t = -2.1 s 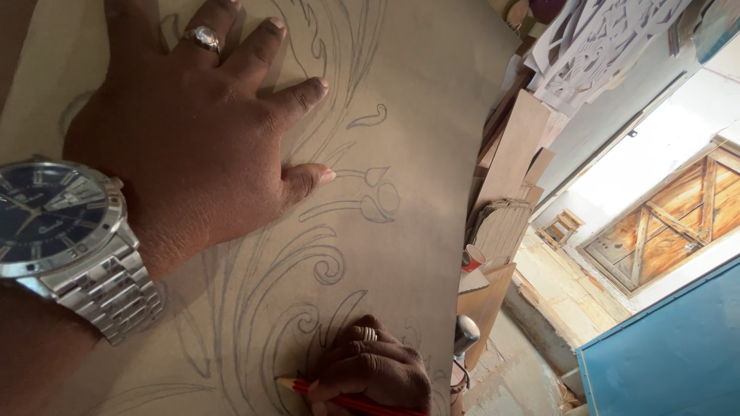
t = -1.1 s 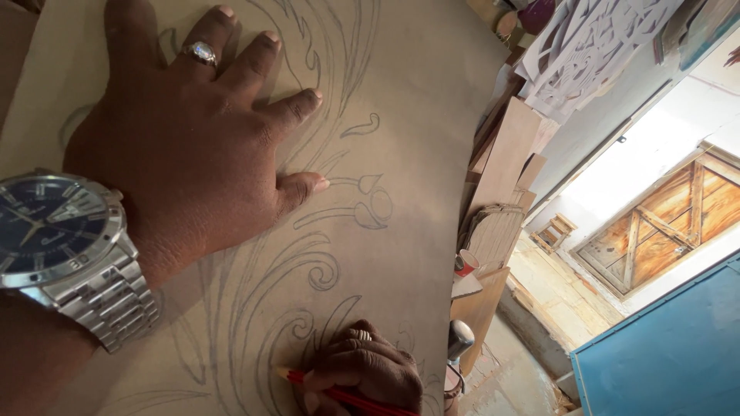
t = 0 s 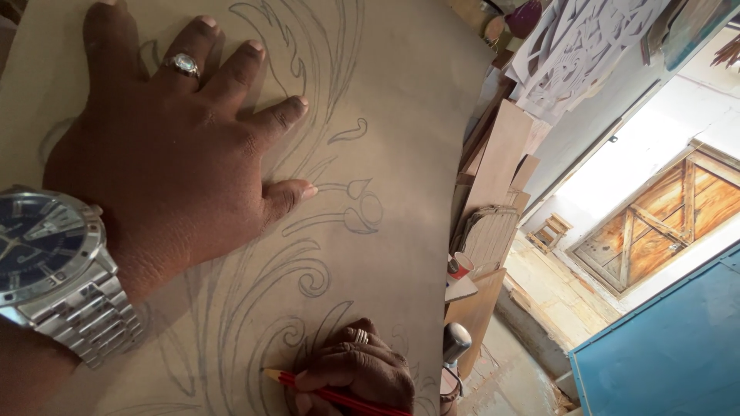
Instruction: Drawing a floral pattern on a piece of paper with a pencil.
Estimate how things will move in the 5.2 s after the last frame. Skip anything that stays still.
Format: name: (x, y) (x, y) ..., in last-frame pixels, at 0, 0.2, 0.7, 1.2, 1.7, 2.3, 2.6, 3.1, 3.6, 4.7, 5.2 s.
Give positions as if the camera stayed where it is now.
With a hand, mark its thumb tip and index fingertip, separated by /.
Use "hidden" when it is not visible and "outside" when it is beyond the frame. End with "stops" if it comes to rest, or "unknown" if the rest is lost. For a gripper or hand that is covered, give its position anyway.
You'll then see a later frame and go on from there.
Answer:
red pencil: (335, 396) (339, 392) (347, 381) (351, 375) (354, 373) (357, 374) (355, 376) (353, 378) (351, 379) stops
right hand: (292, 386)/(305, 381) (295, 374)/(305, 369) (305, 362)/(313, 357) (310, 358)/(315, 351) (313, 349)/(318, 345) (317, 344)/(326, 350) (313, 349)/(325, 348) (321, 358)/(326, 354) (316, 359)/(322, 351) (307, 356)/(315, 352) (304, 361)/(313, 353)

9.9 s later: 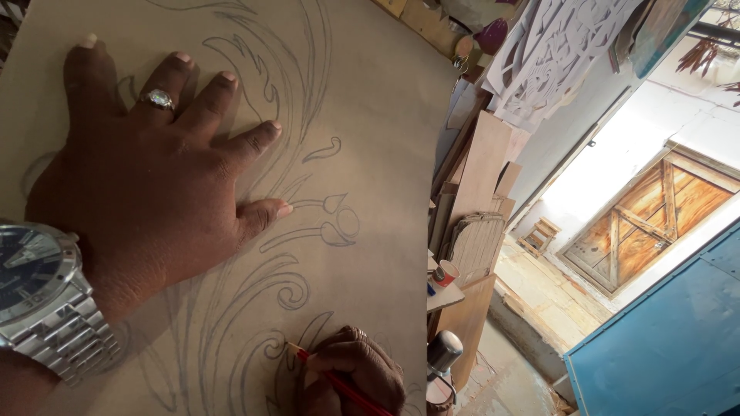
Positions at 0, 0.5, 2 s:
large brown paper sheet with floral drawing: (222, 229) (222, 229) (231, 201)
left hand: (267, 213)/(253, 128) (266, 216)/(252, 129) (255, 332)/(254, 240)

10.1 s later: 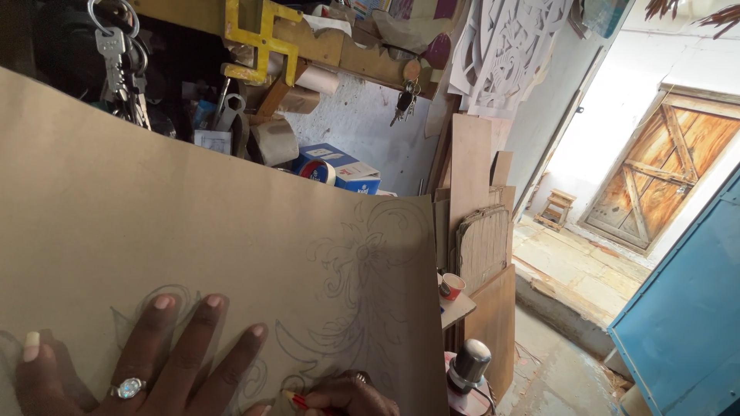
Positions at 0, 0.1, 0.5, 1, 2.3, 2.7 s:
left hand: outside/(221, 331) outside/(229, 331) outside/(229, 329) (203, 412)/(205, 324) (185, 403)/(191, 318) outside/(225, 329)

